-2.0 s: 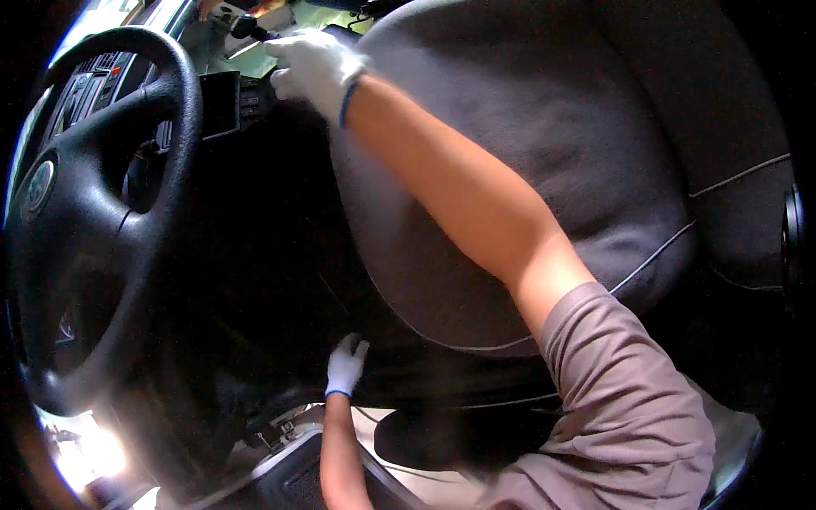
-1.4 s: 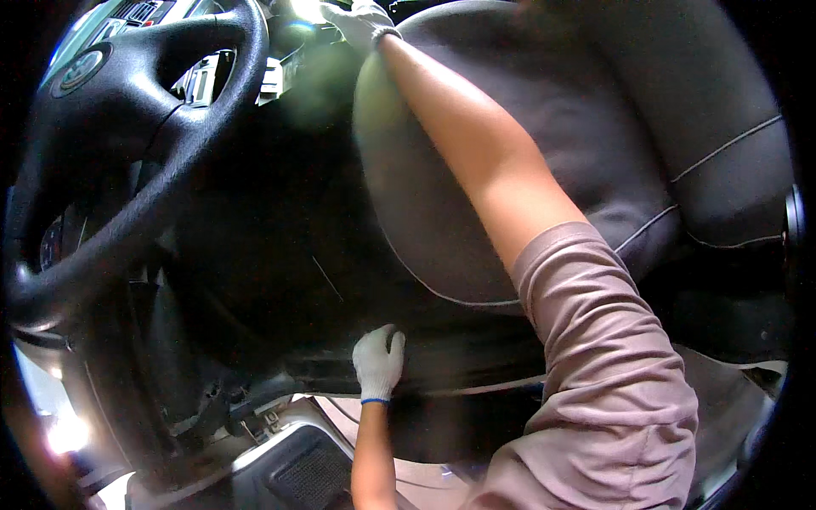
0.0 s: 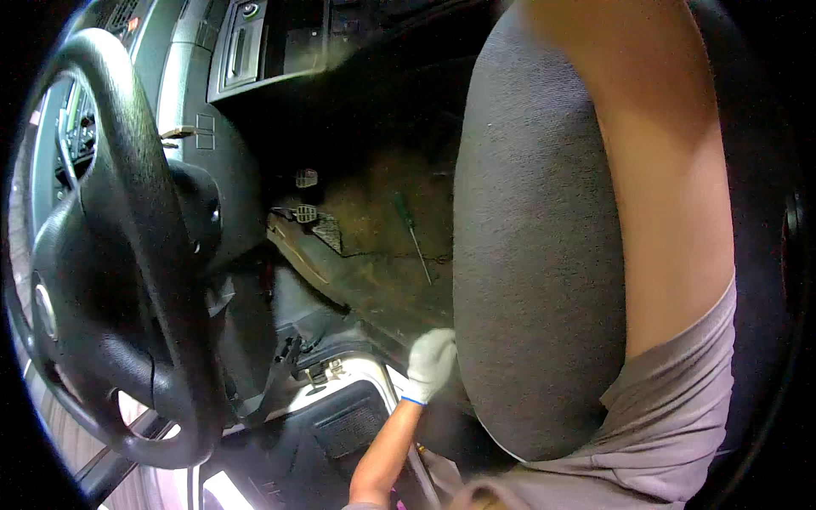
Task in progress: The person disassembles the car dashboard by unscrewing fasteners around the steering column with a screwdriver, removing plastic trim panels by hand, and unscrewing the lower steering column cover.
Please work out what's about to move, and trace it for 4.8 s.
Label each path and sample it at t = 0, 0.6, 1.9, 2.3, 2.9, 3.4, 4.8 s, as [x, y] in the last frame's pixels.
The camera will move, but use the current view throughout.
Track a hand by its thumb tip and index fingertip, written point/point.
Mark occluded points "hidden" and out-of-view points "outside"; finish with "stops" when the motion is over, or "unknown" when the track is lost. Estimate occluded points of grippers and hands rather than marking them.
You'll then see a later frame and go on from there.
portable LED work light: hidden [225, 130] [260, 241] [258, 280] [345, 271] [398, 252] [398, 252]
left hand: [445, 346]/[447, 337] [295, 124]/[230, 124] [267, 316]/[231, 314] [289, 360]/[272, 358] [363, 303]/[344, 291] [396, 328]/[388, 314] unknown
right hand: outside [270, 42]/[268, 26] unknown

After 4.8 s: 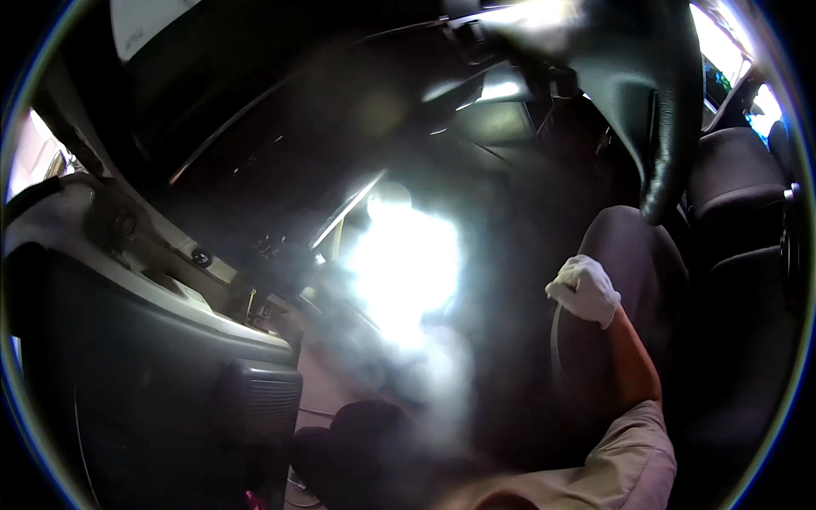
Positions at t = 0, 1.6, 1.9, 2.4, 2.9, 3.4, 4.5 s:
portable LED work light: [405, 263] [405, 263] [405, 263] [405, 263] [422, 253] [400, 244] [438, 256]
right hand: [555, 290]/[559, 296] [515, 310]/[508, 299] [511, 306]/[507, 296] [516, 265]/[523, 273] [508, 283]/[509, 268] [515, 290]/[512, 271] [521, 252]/[541, 221]

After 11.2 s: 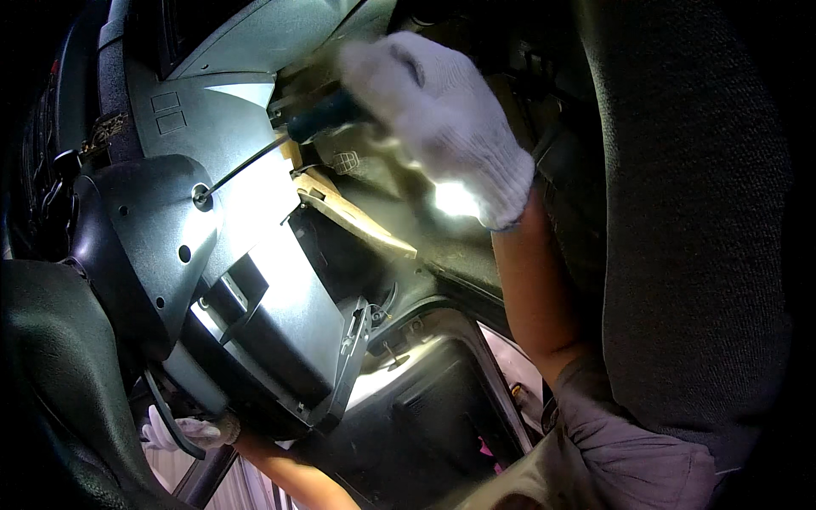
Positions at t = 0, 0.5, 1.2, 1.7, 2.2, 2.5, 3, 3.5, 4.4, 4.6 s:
green-handled screwdriver: [296, 130] [298, 126] [299, 131] [286, 128] [300, 126] [279, 101] [313, 120] [295, 114] [303, 122] [297, 125]
right hand: [346, 95]/[363, 89] [357, 82]/[369, 75] [332, 107]/[351, 81] [345, 82]/[361, 65] [340, 53]/[355, 60] [324, 84]/[361, 128] [360, 62]/[370, 39] [361, 56]/[362, 57] [347, 70]/[363, 60] [349, 82]/[361, 71]

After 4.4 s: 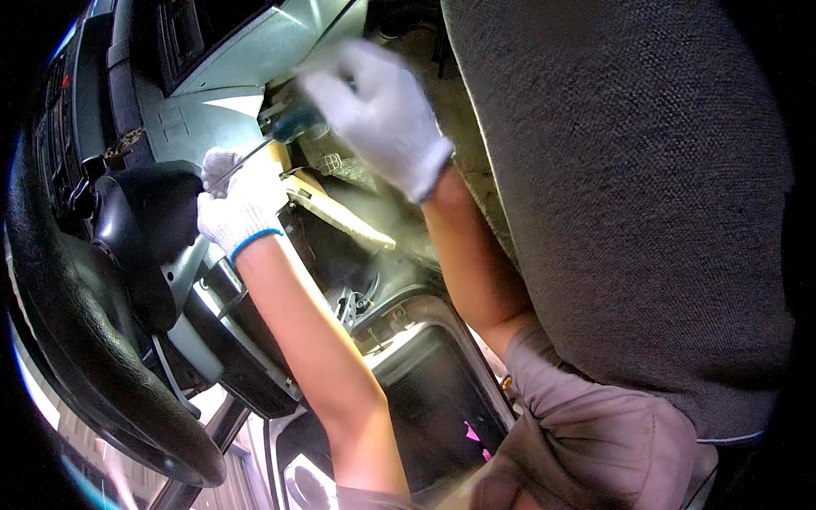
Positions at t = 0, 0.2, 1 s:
green-handled screwdriver: [281, 133] [276, 135] [312, 131]
right hand: [309, 92]/[326, 80] [313, 100]/[324, 89] [364, 86]/[370, 83]

